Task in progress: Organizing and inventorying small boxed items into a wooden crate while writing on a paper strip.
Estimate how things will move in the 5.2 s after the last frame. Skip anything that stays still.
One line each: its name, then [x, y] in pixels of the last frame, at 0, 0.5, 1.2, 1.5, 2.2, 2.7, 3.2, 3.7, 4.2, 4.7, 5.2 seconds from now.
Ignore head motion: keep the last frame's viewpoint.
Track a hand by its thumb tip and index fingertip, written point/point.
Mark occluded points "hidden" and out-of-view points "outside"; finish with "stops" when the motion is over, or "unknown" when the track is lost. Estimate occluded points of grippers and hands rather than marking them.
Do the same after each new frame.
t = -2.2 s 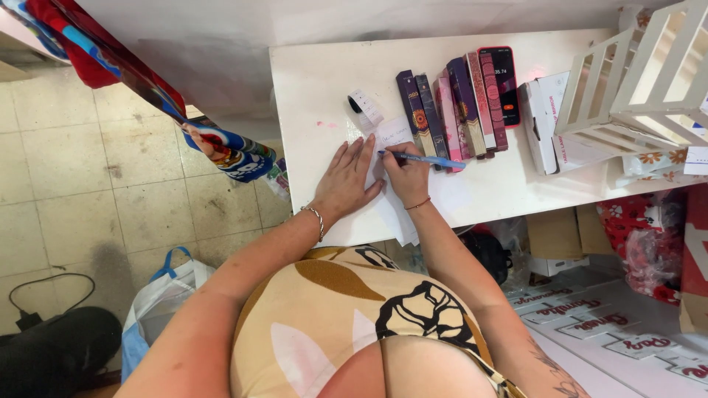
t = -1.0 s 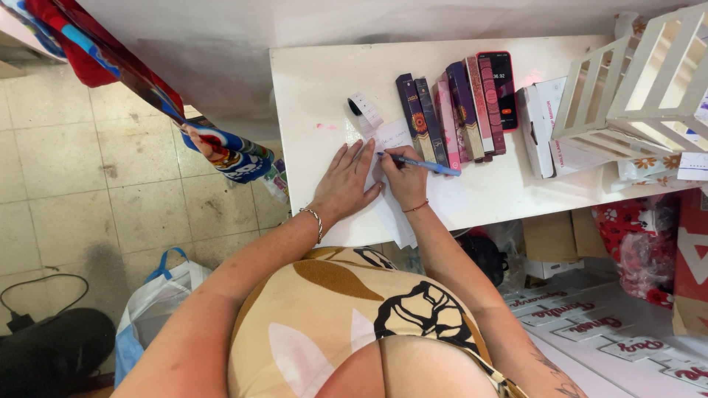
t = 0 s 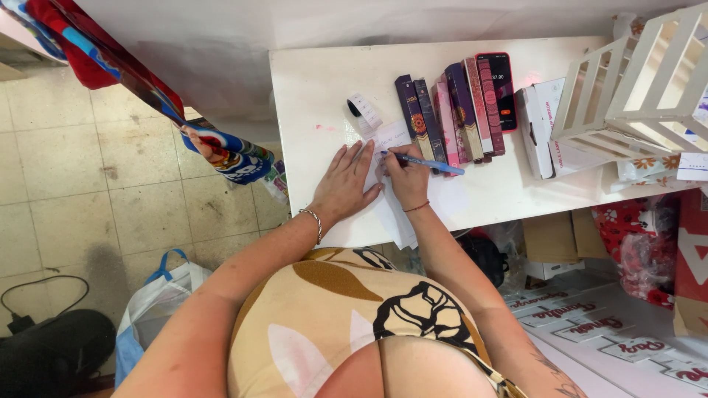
blue ballpoint pen: [424, 163] [431, 155] [399, 154] [388, 156] [416, 160] stops
white label strip with rolled end: [370, 127] [375, 129] [389, 158] [388, 168] [396, 184] [397, 191] [399, 208] [410, 198] [432, 194] [507, 192] [460, 195]
small white sticker label: hidden hidden hidden hidden hidden hidden hidden [397, 166] [389, 179] [413, 184] hidden
left hand: [381, 185]/[372, 143] [381, 185]/[373, 143] [381, 185]/[375, 148] [377, 186]/[378, 157] [377, 186]/[379, 165] [381, 181]/[377, 175] [371, 183]/[373, 174] [364, 180]/[364, 169] [382, 173]/[386, 186] [401, 164]/[410, 183] [402, 168]/[405, 162]
right hand: [390, 153]/[389, 151] [390, 153]/[390, 152] [394, 190]/[403, 179] [392, 192]/[402, 183] [389, 185]/[397, 181] [390, 177]/[390, 171] [378, 180]/[377, 171] [398, 168]/[397, 166] [394, 187]/[393, 180] [415, 186]/[418, 179] [413, 154]/[430, 119]

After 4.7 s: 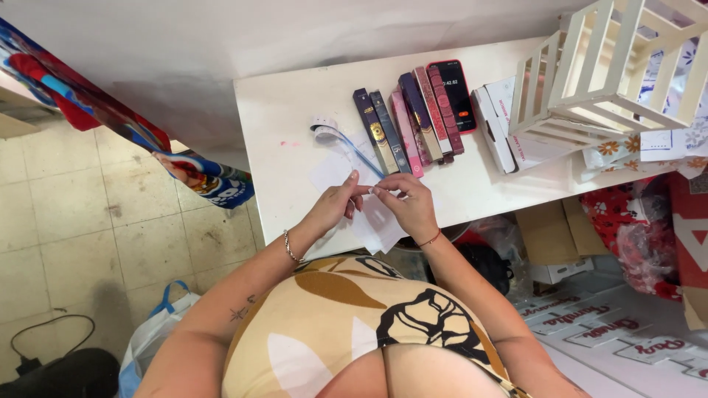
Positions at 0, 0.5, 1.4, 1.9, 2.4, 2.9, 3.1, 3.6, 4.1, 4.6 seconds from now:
white label strip with rolled end: [352, 160] [299, 157] stops
slim purple and gold box: [376, 132] [376, 132] [373, 135] [360, 186] [356, 175] [352, 169] [351, 166] [345, 175] [337, 165] [348, 190]
small white sticker label: [372, 190] hidden hidden hidden hidden hidden hidden hidden hidden [369, 174]
left hand: [354, 171]/[370, 190] [355, 175]/[360, 169] [322, 177]/[330, 169] [346, 159]/[337, 129] [359, 183]/[345, 156] [355, 179]/[352, 162] [356, 183]/[345, 159] [352, 166]/[330, 139] [349, 167]/[334, 153] [368, 195]/[360, 179]
right hand: [375, 192]/[377, 185] [376, 164]/[384, 129] [373, 158]/[389, 119] [374, 198]/[376, 168] [372, 194]/[388, 164] [369, 203]/[394, 169] [375, 194]/[388, 166] [355, 210]/[374, 177] [348, 212]/[386, 170] [391, 176]/[379, 169]

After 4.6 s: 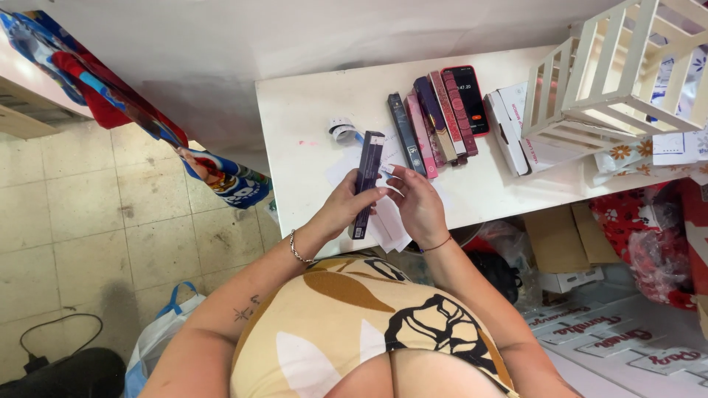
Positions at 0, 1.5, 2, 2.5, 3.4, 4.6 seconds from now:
slim purple and gold box: [366, 185] [370, 191] [370, 193] [357, 197] [363, 209] [484, 168]
small white sticker label: [386, 170] [383, 159] [383, 160] [370, 164] [382, 178] hidden
left hand: [386, 189]/[377, 175] [368, 182]/[374, 172] [371, 181]/[374, 170] [356, 188]/[364, 175] [358, 201]/[371, 195] [512, 169]/[513, 151]
right hand: [407, 173]/[396, 166] [385, 160]/[388, 158] [382, 161]/[389, 161] [369, 166]/[378, 166] [394, 186]/[403, 172] [590, 170]/[601, 159]

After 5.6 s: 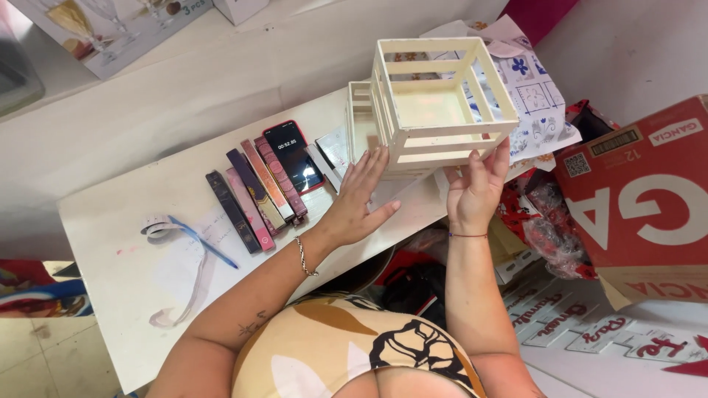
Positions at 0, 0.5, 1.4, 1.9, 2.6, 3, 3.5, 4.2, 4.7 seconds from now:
blue ballpoint pen: [205, 243] [205, 243] [205, 243] [205, 243] [205, 243] [208, 256] [212, 272] [204, 248] [204, 248]
white label strip with rolled end: [202, 265] [202, 265] [202, 265] [202, 265] [160, 247] [198, 290] [201, 272] [192, 280] [192, 280]
slim purple and gold box: [305, 248] [297, 259] [297, 259] [297, 259] [297, 259] [297, 259] [297, 259] [292, 265] [292, 271]
larger slatted wooden crate: [387, 130] [383, 130] [227, 160] [139, 201] [20, 293] [40, 281] [98, 236] [92, 229] [92, 229]
smaller slatted wooden crate: [440, 102] [443, 125] [398, 152] [392, 163] stops
white paper sheets: [199, 271] [199, 271] [199, 271] [199, 271] [199, 271] [218, 276] [235, 279] [224, 278] [224, 278]
left hand: [400, 205]/[388, 150] [368, 177]/[369, 157] [193, 222]/[184, 218] [78, 285]/[75, 280] outside outside [54, 302]/[53, 293] [242, 300]/[248, 282] [277, 297]/[270, 282]
right hand: [474, 157]/[505, 139] [459, 186]/[488, 172] [417, 197]/[434, 185] [394, 227]/[411, 223] [162, 274]/[149, 268] [156, 240]/[151, 231] [192, 236]/[182, 219] [286, 279]/[288, 254] [304, 290]/[316, 274]

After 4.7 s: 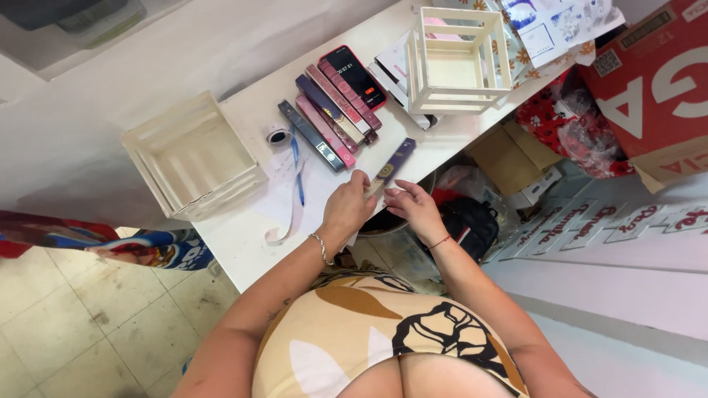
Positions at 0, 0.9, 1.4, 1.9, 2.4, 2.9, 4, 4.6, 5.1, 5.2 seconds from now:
white label strip with rolled end: [294, 190] [294, 190] [294, 190] [294, 190] [294, 190] [285, 198] [290, 165] [282, 166] [270, 176] [270, 176]
slim purple and gold box: [387, 170] [167, 142] [161, 165] [154, 166] stops
small white sticker label: hidden hidden hidden hidden hidden hidden hidden [303, 171] [322, 171] [323, 169]
left hand: [373, 199]/[364, 188] [159, 202]/[108, 184] [157, 196]/[137, 179] [152, 199]/[122, 178] [220, 208]/[215, 191] [291, 243]/[283, 233] [308, 174]/[303, 168] [297, 182]/[298, 172] [319, 182]/[323, 174] [317, 177]/[323, 169]
right hand: [394, 191]/[397, 181] [169, 163]/[171, 132] [171, 187]/[171, 164] [185, 181]/[176, 153] [309, 169]/[308, 158] [299, 203]/[307, 200] [314, 173]/[312, 166] [305, 171]/[305, 167] [325, 169]/[324, 167] [327, 169]/[325, 167]

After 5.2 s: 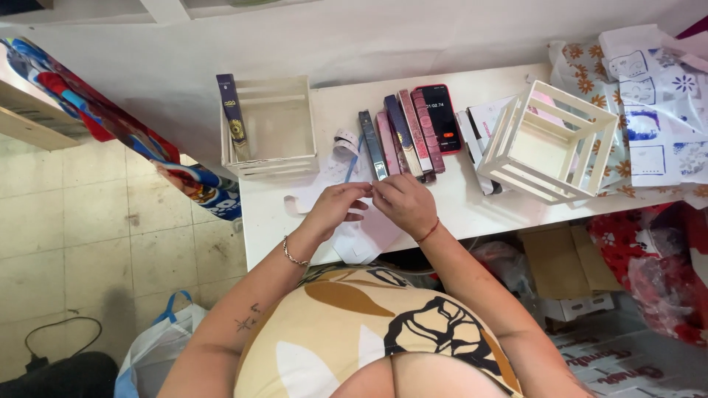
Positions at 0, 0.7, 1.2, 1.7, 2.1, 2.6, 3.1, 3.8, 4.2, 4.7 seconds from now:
slim dark gray box: [373, 147] [373, 147] [367, 143] [378, 189] [379, 189] [388, 183] [380, 185] [387, 170] [386, 171] [364, 189]
small white sticker label: [372, 186] [393, 167] [398, 168] [403, 169] [398, 168] [436, 137] [411, 122] [439, 115] [432, 111] [397, 152]
left hand: [363, 191]/[372, 186] [358, 199]/[367, 188] [341, 200]/[353, 194] [350, 171]/[331, 142] [349, 171]/[341, 145] [339, 205]/[340, 196] [363, 212]/[375, 202] [367, 223]/[358, 172] [368, 221]/[367, 182] [361, 201]/[363, 175]
right hand: [376, 188]/[375, 185] [388, 179]/[393, 162] [367, 170]/[377, 134] [398, 199]/[409, 171] [401, 197]/[406, 173] [421, 166]/[440, 140] [412, 155]/[419, 126] [419, 149]/[445, 123] [410, 145]/[437, 118] [405, 152]/[405, 151]

